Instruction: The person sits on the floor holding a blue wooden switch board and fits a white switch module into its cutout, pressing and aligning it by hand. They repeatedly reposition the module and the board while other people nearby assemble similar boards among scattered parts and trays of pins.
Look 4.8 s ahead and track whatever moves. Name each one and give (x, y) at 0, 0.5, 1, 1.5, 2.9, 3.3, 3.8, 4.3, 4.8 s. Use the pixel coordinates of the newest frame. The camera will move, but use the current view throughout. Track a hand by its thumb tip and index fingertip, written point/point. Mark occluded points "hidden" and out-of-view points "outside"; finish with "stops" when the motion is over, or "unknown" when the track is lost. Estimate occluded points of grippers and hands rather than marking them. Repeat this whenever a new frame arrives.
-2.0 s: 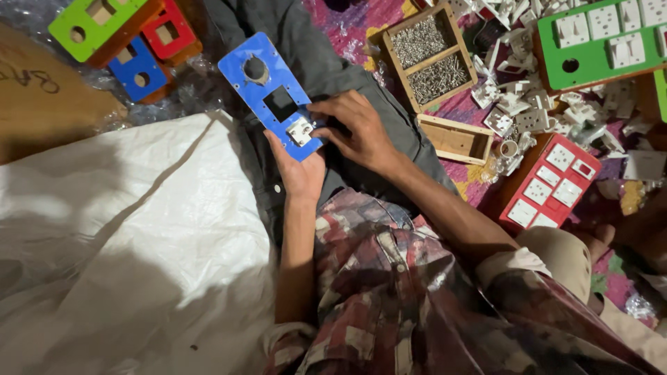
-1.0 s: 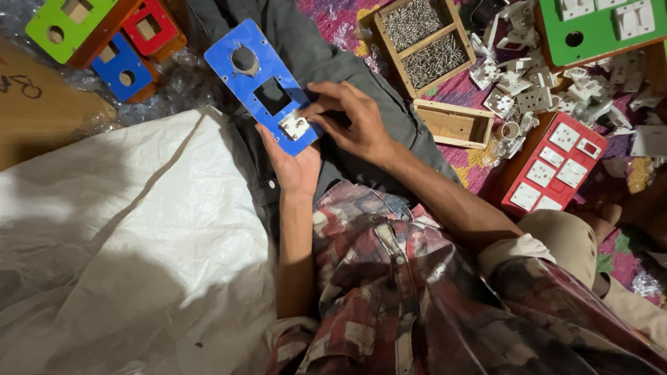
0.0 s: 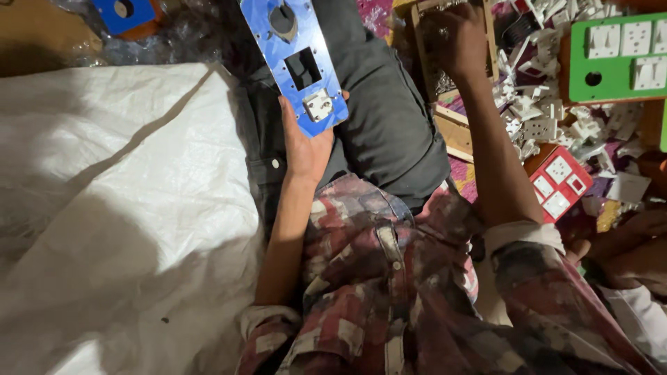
right hand: (434, 28)/(430, 14) (435, 27)/(430, 26) (404, 51)/(405, 46) (341, 99)/(341, 90) (340, 100)/(335, 88) (335, 103)/(339, 87) (337, 99)/(338, 89) (332, 114)/(344, 93) (332, 116)/(331, 92)

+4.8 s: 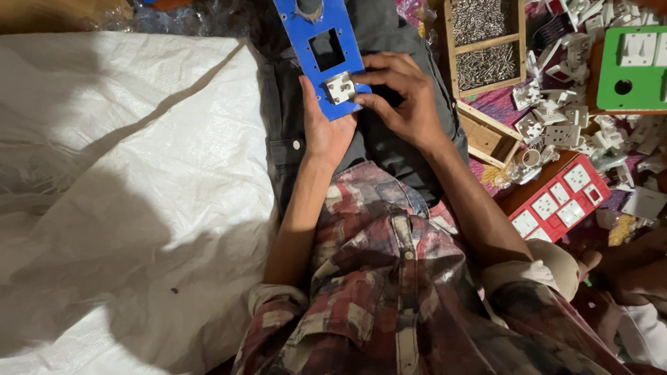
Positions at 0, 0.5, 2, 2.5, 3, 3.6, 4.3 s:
right hand: (356, 101)/(358, 77) (359, 93)/(368, 74) (368, 87)/(365, 74) (365, 87)/(366, 74) (366, 87)/(367, 73) (359, 95)/(368, 77) (360, 92)/(360, 78)

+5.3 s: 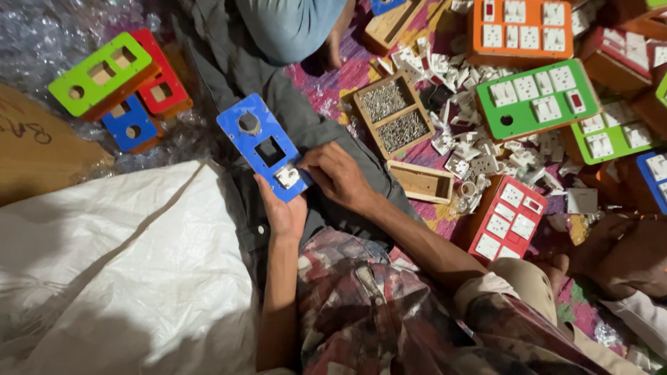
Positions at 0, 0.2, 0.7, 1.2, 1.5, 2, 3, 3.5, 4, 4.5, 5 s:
left hand: (257, 177)/(274, 150) (259, 176)/(275, 150) (262, 174)/(276, 150) (261, 174)/(276, 150) (261, 175)/(275, 151) (258, 176)/(277, 152) (262, 175)/(274, 151) (265, 175)/(283, 151) (262, 174)/(284, 149) (259, 179)/(279, 154) (258, 181)/(288, 160)
right hand: (309, 169)/(303, 164) (309, 166)/(306, 160) (312, 165)/(309, 157) (312, 171)/(309, 163) (310, 174)/(305, 166) (307, 178)/(304, 169) (308, 173)/(303, 163) (311, 170)/(308, 165) (310, 172)/(312, 165) (307, 177)/(306, 168) (356, 127)/(357, 122)

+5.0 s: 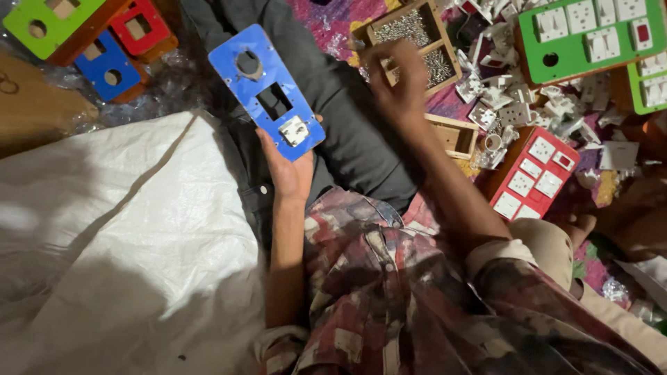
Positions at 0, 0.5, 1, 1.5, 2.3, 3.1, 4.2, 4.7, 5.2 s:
blue switch board plate: (266, 92) (271, 92) (274, 89) (273, 89) (277, 86) stops
left hand: (258, 131)/(291, 107) (264, 133)/(295, 107) (267, 131)/(297, 106) (265, 130)/(300, 108) (268, 129)/(295, 106) (267, 130)/(290, 103) (265, 129)/(294, 106) (263, 128)/(295, 106) (272, 131)/(293, 104)
right hand: (369, 66)/(371, 60) (384, 41)/(389, 27) (395, 40)/(391, 39) (363, 74)/(362, 66) (317, 126)/(311, 115) (318, 122)/(312, 113) (311, 129)/(318, 115) (312, 134)/(309, 119) (313, 128)/(311, 118)

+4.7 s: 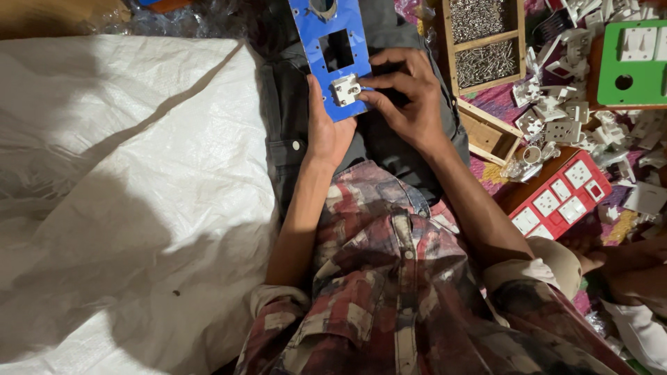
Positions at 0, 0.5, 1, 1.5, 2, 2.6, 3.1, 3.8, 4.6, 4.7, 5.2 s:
blue switch board plate: (331, 39) (333, 38) (333, 41) (331, 45) (372, 61) (388, 74) (388, 76) (387, 78) (326, 54) (320, 47) (312, 38)
white switch module: (346, 91) (348, 91) (352, 91) (351, 95) (362, 100) (365, 104) (364, 107) (366, 105) (345, 99) (344, 97) (341, 92)
left hand: (308, 78)/(347, 63) (315, 84)/(341, 61) (318, 90)/(338, 66) (323, 100)/(339, 72) (363, 127)/(348, 85) (375, 134)/(358, 89) (376, 137)/(361, 89) (375, 134)/(360, 89) (319, 110)/(327, 74) (314, 103)/(333, 77) (305, 93)/(318, 66)
right hand: (362, 97)/(364, 80) (364, 91)/(368, 79) (371, 87)/(374, 77) (367, 88)/(373, 78) (373, 89)/(369, 94) (375, 89)/(376, 101) (375, 93)/(374, 107) (377, 96)/(363, 85) (364, 91)/(368, 86) (364, 90)/(369, 83) (364, 105)/(369, 86)

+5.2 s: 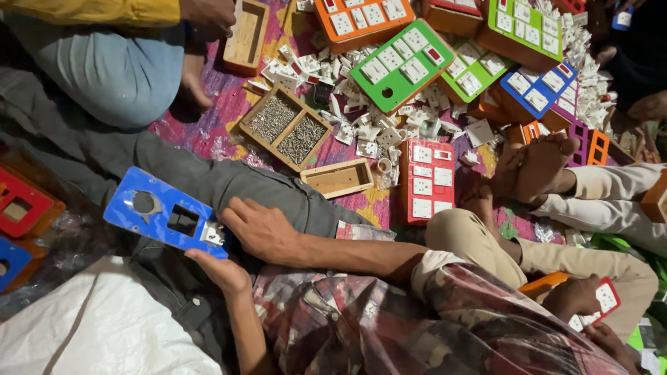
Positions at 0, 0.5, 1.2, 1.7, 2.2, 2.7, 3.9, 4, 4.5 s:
blue switch board plate: (167, 214) (160, 215) (168, 209) (169, 210) (184, 207) (182, 207) (180, 206) (176, 208) (179, 214)
left hand: (186, 255)/(189, 225) (174, 253)/(175, 223) (172, 249)/(181, 213) (174, 249)/(187, 214) (183, 245)/(196, 211) (185, 244)/(201, 211) (185, 245)/(200, 212) (184, 249)/(205, 213) (187, 251)/(213, 215)
right hand: (233, 232)/(225, 218) (226, 230)/(214, 219) (225, 223)/(216, 218) (224, 229)/(218, 221) (236, 218)/(235, 220) (235, 220)/(241, 220) (235, 209)/(232, 205) (237, 199)/(237, 195) (232, 219)/(224, 206)

